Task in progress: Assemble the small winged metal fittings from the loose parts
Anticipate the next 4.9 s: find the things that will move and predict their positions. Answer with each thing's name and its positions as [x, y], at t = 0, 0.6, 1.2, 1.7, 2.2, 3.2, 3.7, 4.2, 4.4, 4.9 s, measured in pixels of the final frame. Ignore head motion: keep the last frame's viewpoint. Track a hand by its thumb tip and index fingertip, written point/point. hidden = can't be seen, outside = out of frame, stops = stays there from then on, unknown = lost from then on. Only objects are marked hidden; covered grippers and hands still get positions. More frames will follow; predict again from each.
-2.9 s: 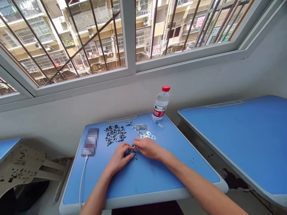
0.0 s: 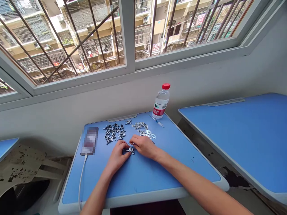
flat silver retaining ring: hidden hidden hidden hidden hidden hidden [148, 135] [148, 134] [150, 131] [136, 140]
right hand: [135, 143]/[130, 145] [135, 144]/[134, 147] [141, 133]/[141, 137] [148, 130]/[146, 132] [153, 132]/[150, 135] [150, 135]/[148, 136] [150, 136]/[150, 140] [152, 135]/[151, 137] [152, 133]/[151, 135] [140, 140]/[136, 141]

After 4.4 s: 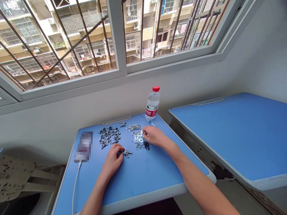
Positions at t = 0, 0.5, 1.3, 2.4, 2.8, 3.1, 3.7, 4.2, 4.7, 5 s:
small clear-handled screwdriver: hidden hidden hidden hidden hidden hidden hidden hidden [138, 153] [145, 140]
flat silver retaining ring: [144, 133] [130, 142] [127, 151] [127, 153] stops
left hand: [120, 154]/[125, 152] [123, 156]/[126, 152] [125, 155]/[125, 152] [128, 157]/[126, 151] [128, 157]/[129, 151] [127, 156]/[129, 152] stops
right hand: [146, 134]/[145, 136] [135, 142]/[131, 143] [133, 149]/[128, 150] [135, 156]/[135, 157] [136, 157]/[135, 159] [135, 156]/[136, 160] [135, 155]/[137, 161] [135, 156]/[137, 161] [139, 149]/[139, 154] [145, 138]/[144, 142]

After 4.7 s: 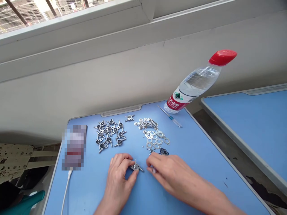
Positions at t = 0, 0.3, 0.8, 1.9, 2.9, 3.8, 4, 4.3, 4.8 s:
small clear-handled screwdriver: [153, 170] [167, 153] [164, 154] [155, 163] [148, 164] [147, 164] [147, 165] [147, 162] [152, 159]
right hand: [155, 163]/[154, 171] [167, 149]/[165, 156] [168, 152]/[168, 159] [150, 161]/[147, 168] [144, 164]/[139, 169] [142, 163]/[140, 170] [142, 163]/[140, 171] [142, 164]/[139, 166] [154, 152]/[149, 161]

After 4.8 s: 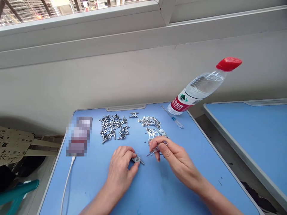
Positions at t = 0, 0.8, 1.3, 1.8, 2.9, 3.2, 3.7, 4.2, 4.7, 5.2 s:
small clear-handled screwdriver: [155, 150] [151, 153] [151, 155] [151, 155] [146, 158] [145, 158] [146, 157] [144, 161] [152, 160] [149, 147]
left hand: [134, 161]/[136, 160] [134, 160]/[137, 160] [134, 160]/[136, 160] [135, 160]/[137, 160] [134, 160]/[137, 160] [135, 160]/[137, 160] [135, 160]/[137, 160] [135, 160]/[136, 160] [135, 160]/[136, 159] [133, 165]/[131, 170]
right hand: [158, 143]/[151, 152] [151, 151]/[146, 159] [148, 154]/[145, 163] [148, 155]/[145, 162] [150, 158]/[139, 150] [150, 158]/[139, 152] [152, 159]/[138, 151] [150, 162]/[138, 158] [150, 160]/[145, 162] [149, 146]/[143, 146]

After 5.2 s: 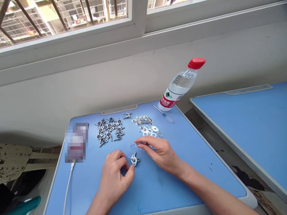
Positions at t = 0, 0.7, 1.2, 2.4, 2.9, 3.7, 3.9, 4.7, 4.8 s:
winged metal fitting body: [134, 160] [137, 164] [139, 164] [135, 158] [134, 158] [135, 160] stops
small clear-handled screwdriver: [141, 144] [158, 132] [158, 135] [159, 140] [153, 147] [144, 158] [141, 160] [143, 155] [143, 155]
left hand: [129, 163]/[128, 169] [133, 169]/[138, 161] [137, 164]/[141, 164] [133, 159]/[137, 158] [132, 159]/[137, 158] [132, 159]/[136, 159] [132, 160]/[136, 160] [132, 160]/[135, 163] [132, 160]/[135, 163]
right hand: [141, 143]/[136, 144] [154, 134]/[150, 132] [154, 136]/[148, 134] [157, 139]/[156, 145] [156, 144]/[154, 150] [143, 156]/[140, 160] [144, 156]/[140, 161] [147, 157]/[141, 165] [146, 158]/[140, 166]

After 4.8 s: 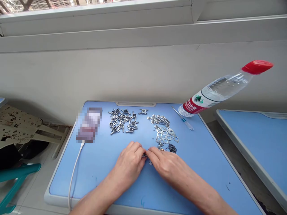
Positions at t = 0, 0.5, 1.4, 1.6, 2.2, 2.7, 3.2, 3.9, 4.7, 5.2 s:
small clear-handled screwdriver: [159, 152] [163, 148] [166, 151] [165, 151] [163, 150] [164, 152] [159, 150] [159, 151] [161, 150] [161, 150]
right hand: [161, 156]/[152, 162] [159, 150]/[152, 148] [163, 150]/[159, 158] [161, 151]/[158, 159] [161, 150]/[159, 157] [161, 152]/[158, 160] [160, 152]/[148, 148] [161, 152]/[149, 144] [159, 149]/[152, 148] [162, 150]/[153, 150]

